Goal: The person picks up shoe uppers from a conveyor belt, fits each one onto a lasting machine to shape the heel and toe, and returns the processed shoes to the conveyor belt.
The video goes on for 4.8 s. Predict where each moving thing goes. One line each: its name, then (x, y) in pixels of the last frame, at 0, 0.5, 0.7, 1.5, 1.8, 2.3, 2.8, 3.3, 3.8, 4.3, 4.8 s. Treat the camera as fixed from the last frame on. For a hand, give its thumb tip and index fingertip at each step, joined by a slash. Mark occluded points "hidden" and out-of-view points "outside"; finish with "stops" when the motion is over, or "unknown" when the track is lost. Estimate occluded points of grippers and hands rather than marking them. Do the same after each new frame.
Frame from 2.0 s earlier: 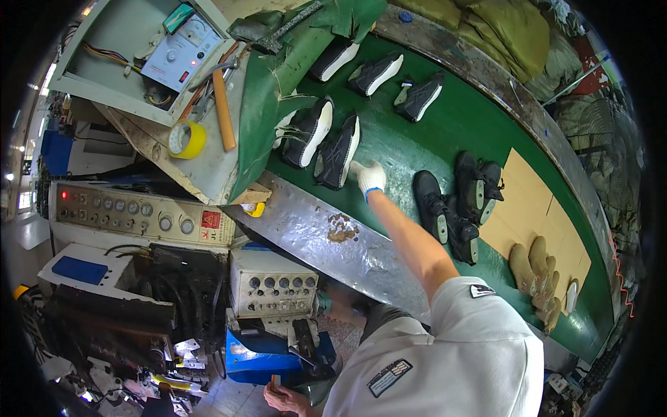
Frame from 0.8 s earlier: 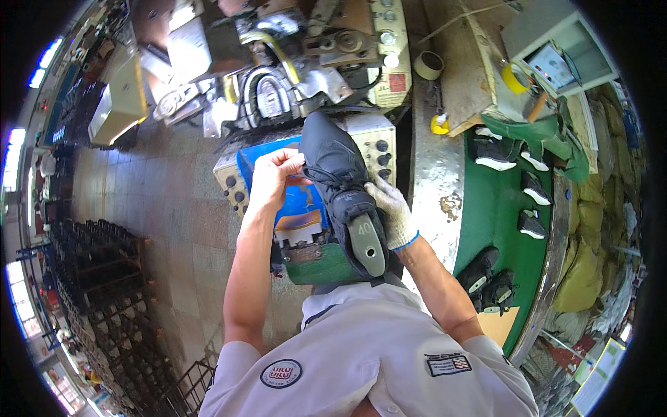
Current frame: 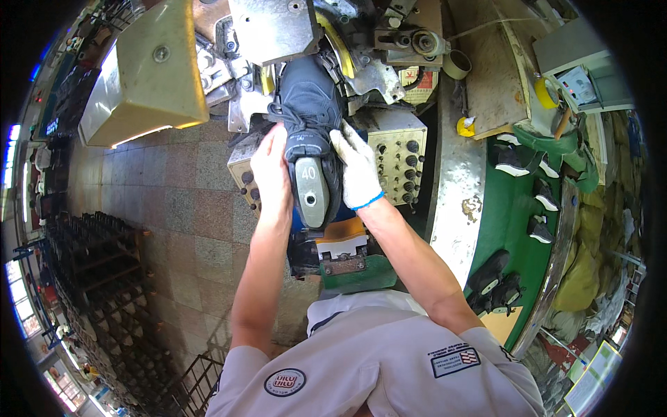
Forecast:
black shoe upper on last: (311, 136) (318, 135) (312, 136) (316, 136) (318, 137) (318, 151) (359, 172) hidden hidden hidden (335, 208)
black shoe upper on last: (540, 229) (540, 229) (540, 229) (540, 229) (540, 229) (540, 229) (540, 229) (540, 229) (530, 234) (498, 226) (381, 194)
left hand: (278, 129)/(285, 123) (287, 136)/(316, 147) (283, 136)/(312, 150) (286, 134)/(316, 149) (290, 134)/(321, 146) (284, 130)/(305, 146) (318, 157)/(295, 160) (300, 156)/(280, 159) (312, 172)/(295, 172) (317, 195)/(311, 193) (338, 146)/(337, 152)
right hand: (334, 133)/(330, 118) (344, 132)/(337, 122) (338, 134)/(330, 127) (339, 131)/(330, 134) (340, 131)/(333, 138) (337, 131)/(330, 137) (479, 239)/(469, 236) (527, 237)/(520, 248) (531, 233)/(528, 232) (505, 227)/(491, 207) (412, 185)/(397, 162)

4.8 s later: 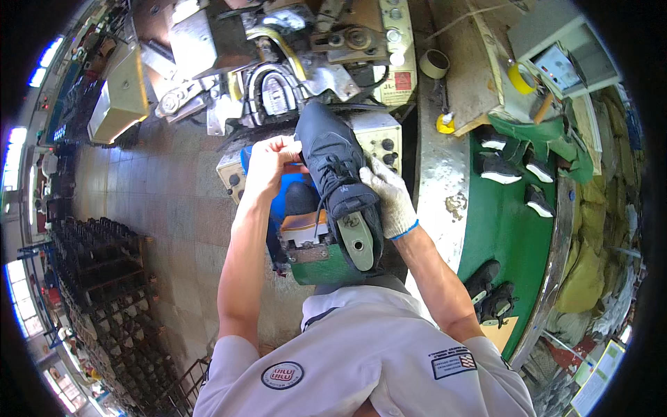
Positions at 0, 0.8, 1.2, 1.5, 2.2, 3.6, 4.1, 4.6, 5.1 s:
black shoe upper on last: (299, 198) hidden hidden hidden hidden (277, 251) (443, 263) (479, 291) (479, 291)
black shoe upper on last: (339, 182) (281, 136) (281, 136) (284, 134) (291, 137) (268, 149) hidden hidden hidden
left hand: (300, 141)/(299, 147) (256, 137)/(272, 132) (255, 133)/(280, 130) (258, 130)/(282, 128) (267, 137)/(293, 144) (245, 286)/(283, 265) (287, 163)/(270, 155) (237, 197)/(235, 191) (254, 213)/(252, 215)
right hand: (364, 171)/(354, 152) (301, 124)/(304, 109) (301, 124)/(299, 123) (303, 123)/(300, 121) (308, 121)/(300, 129) (331, 234)/(313, 206) (475, 247)/(463, 245) (507, 260)/(507, 268) (486, 172)/(491, 193)

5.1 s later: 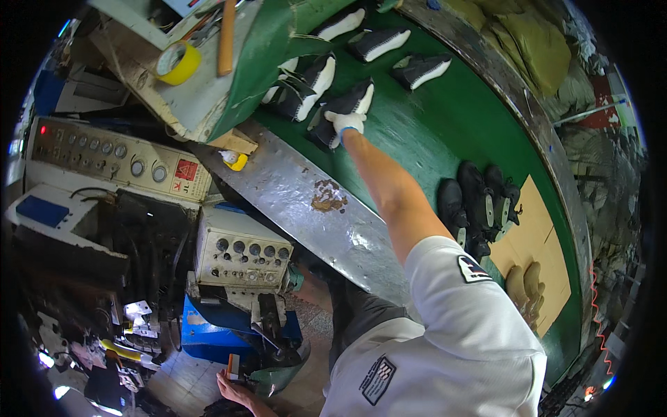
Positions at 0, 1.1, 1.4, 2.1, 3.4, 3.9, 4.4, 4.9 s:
black shoe upper on last: hidden hidden hidden hidden (260, 354) (236, 393) (414, 215) (436, 200)
black shoe upper on last: (341, 112) (180, 359) (164, 351) (167, 341) (185, 321) (181, 335) (178, 347) hidden
left hand: (217, 375)/(223, 371) (160, 351)/(161, 346) (158, 355)/(156, 347) (162, 349)/(172, 337) (261, 362)/(258, 357) (237, 411)/(246, 391) (180, 349)/(177, 347) (197, 371)/(206, 365)
right hand: (329, 115)/(362, 116) (172, 343)/(173, 330) (157, 332)/(157, 320) (161, 323)/(170, 328) (231, 314)/(234, 297) (203, 392)/(197, 384) (387, 191)/(404, 190) (429, 99)/(438, 110)

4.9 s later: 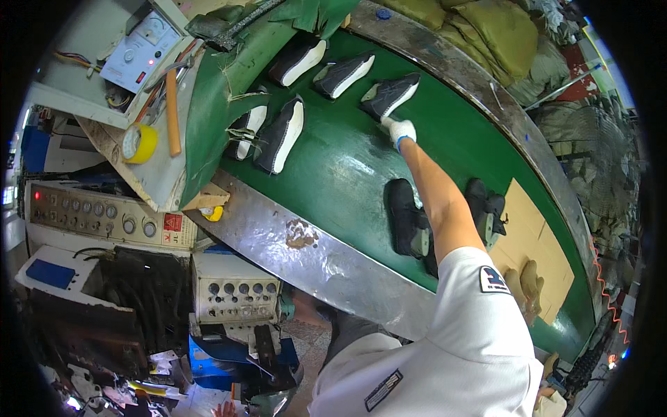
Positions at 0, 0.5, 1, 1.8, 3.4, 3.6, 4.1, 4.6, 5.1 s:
black shoe upper on last: hidden hidden hidden hidden hidden hidden (274, 345) (260, 398) (269, 356)
black shoe upper on last: (390, 97) (377, 112) (246, 320) (178, 404) (179, 392) stops
left hand: (213, 405)/(221, 398) (225, 406)/(231, 402) (200, 362)/(202, 348) (166, 393)/(163, 388) (183, 384)/(190, 370) (222, 379)/(219, 372) (277, 371)/(258, 366) outside/(250, 416) (205, 409)/(197, 410)
right hand: (382, 120)/(395, 127) (375, 110)/(375, 108) (260, 305)/(249, 306) (175, 385)/(167, 371) (181, 363)/(182, 360) (196, 354)/(191, 347) (221, 360)/(219, 342) (222, 400)/(215, 388) (235, 380)/(228, 366)

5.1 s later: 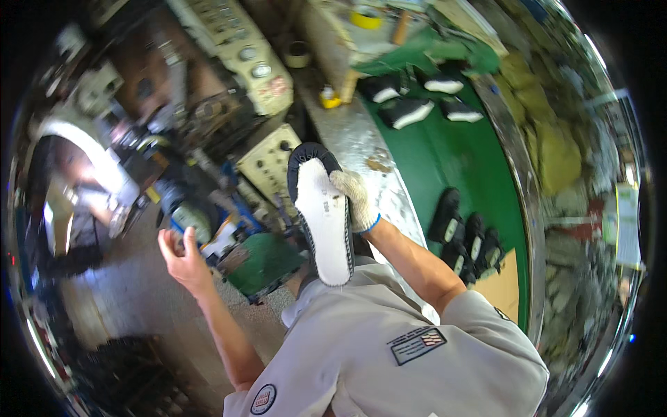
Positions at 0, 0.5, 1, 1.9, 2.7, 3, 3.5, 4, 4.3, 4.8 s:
black shoe upper on last: (321, 214) (449, 217) stops
black shoe upper on last: (179, 193) (184, 215) hidden hidden hidden hidden hidden hidden hidden (229, 285)
black shoe upper on last: (406, 112) (406, 112) (405, 112) (278, 182) (178, 192) (180, 190) (184, 188) (186, 195) stops
left hand: (188, 230)/(170, 231) (188, 243)/(179, 236) (208, 239)/(215, 253) (232, 169)/(236, 165) (166, 198)/(160, 195) (172, 200)/(190, 193) (177, 200)/(197, 194) (202, 218)/(206, 211) (267, 268)/(242, 255) (220, 303)/(216, 290)
right hand: (335, 176)/(318, 171) (468, 190)/(473, 201) (401, 118)/(416, 131) (299, 168)/(284, 172) (190, 168)/(191, 165) (195, 169)/(194, 170) (201, 172)/(199, 180) (254, 147)/(239, 155) (336, 164)/(327, 168) (300, 181)/(285, 183)

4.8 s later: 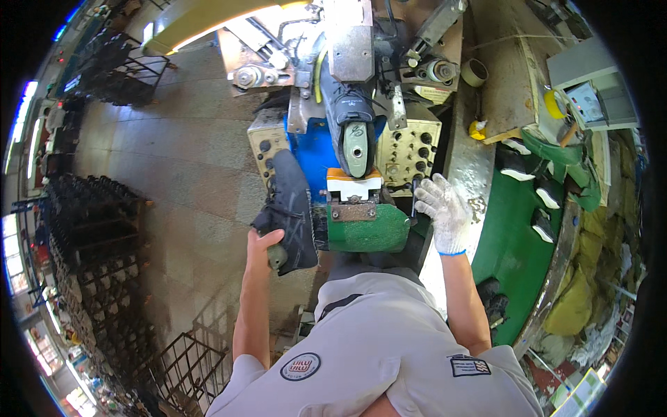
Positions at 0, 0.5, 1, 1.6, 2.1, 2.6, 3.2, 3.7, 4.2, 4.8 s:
black shoe upper on last: (287, 214) (420, 208) (482, 279) stops
black shoe upper on last: (349, 115) (349, 115) (354, 96) (439, 201) (466, 238) (503, 300) stops
black shoe upper on last: (542, 225) (542, 225) (542, 225) (542, 225) (542, 225) (542, 225) (537, 232) (531, 230) (443, 175) (352, 103)
left hand: (284, 231)/(283, 214) (329, 172)/(324, 167) (352, 116)/(338, 111) (411, 217)/(424, 220) (507, 229)/(503, 219) (386, 188)/(377, 175) (375, 201)/(371, 199) (397, 190)/(392, 184) (407, 128)/(406, 132) (316, 82)/(308, 73)
right hand: (455, 189)/(435, 177) (482, 195)/(467, 178) (508, 241)/(517, 244) (513, 191)/(485, 162) (526, 248)/(517, 225) (519, 280)/(515, 291) (535, 225)/(529, 239) (520, 247)/(513, 232) (462, 175)/(444, 158) (378, 97)/(371, 84)

